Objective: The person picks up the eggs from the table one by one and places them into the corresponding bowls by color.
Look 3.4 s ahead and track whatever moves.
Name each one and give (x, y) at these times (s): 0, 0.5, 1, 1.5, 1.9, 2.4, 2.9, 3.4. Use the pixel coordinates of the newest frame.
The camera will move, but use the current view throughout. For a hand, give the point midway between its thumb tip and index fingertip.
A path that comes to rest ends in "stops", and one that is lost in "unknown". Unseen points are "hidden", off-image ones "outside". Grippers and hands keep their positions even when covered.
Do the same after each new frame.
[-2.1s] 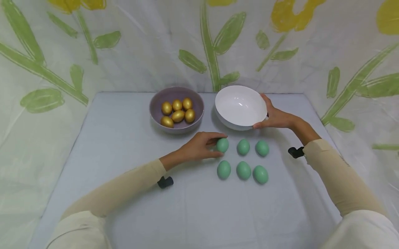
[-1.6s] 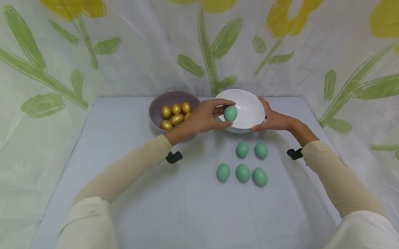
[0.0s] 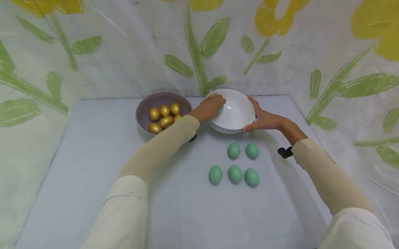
mint green egg: (221, 110) (222, 110) (220, 119) stops
mint green egg: (215, 175) (215, 175) (215, 175) (215, 175) (215, 175) (217, 164) (221, 106) (216, 104)
left hand: (219, 108) (220, 108) (230, 116) (218, 168) (216, 175) (218, 165) (223, 107) (218, 105)

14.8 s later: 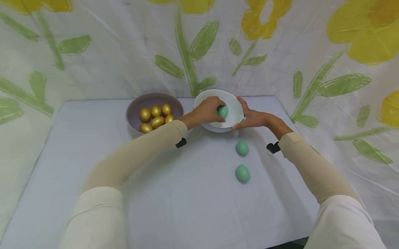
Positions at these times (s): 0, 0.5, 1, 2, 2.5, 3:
mint green egg: (223, 111) (226, 118) (227, 119) (225, 116) stops
left hand: (223, 114) (226, 120) (225, 121) (235, 105) (250, 125) (245, 143)

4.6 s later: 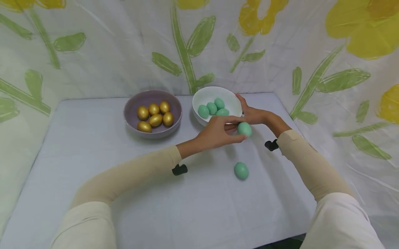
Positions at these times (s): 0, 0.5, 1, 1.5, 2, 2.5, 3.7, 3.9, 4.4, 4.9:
mint green egg: (244, 130) (218, 108) (217, 113) (217, 115) (218, 115) hidden (214, 115) stops
mint green egg: (241, 171) (241, 171) (241, 171) (241, 171) (241, 171) (241, 171) (241, 171) (242, 171) (246, 165) (244, 124)
left hand: (243, 129) (219, 110) (216, 114) (214, 117) (215, 117) (227, 109) (242, 168) (244, 171) (248, 166) (246, 124)

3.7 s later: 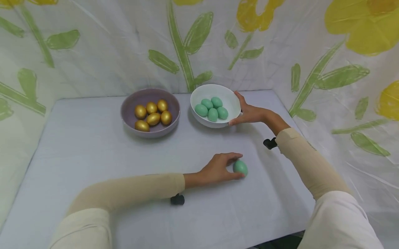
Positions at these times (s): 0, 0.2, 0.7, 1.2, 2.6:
mint green egg: (240, 168) (240, 169) (244, 164) (243, 122) (229, 108)
left hand: (241, 167) (243, 170) (246, 164) (244, 122) (228, 109)

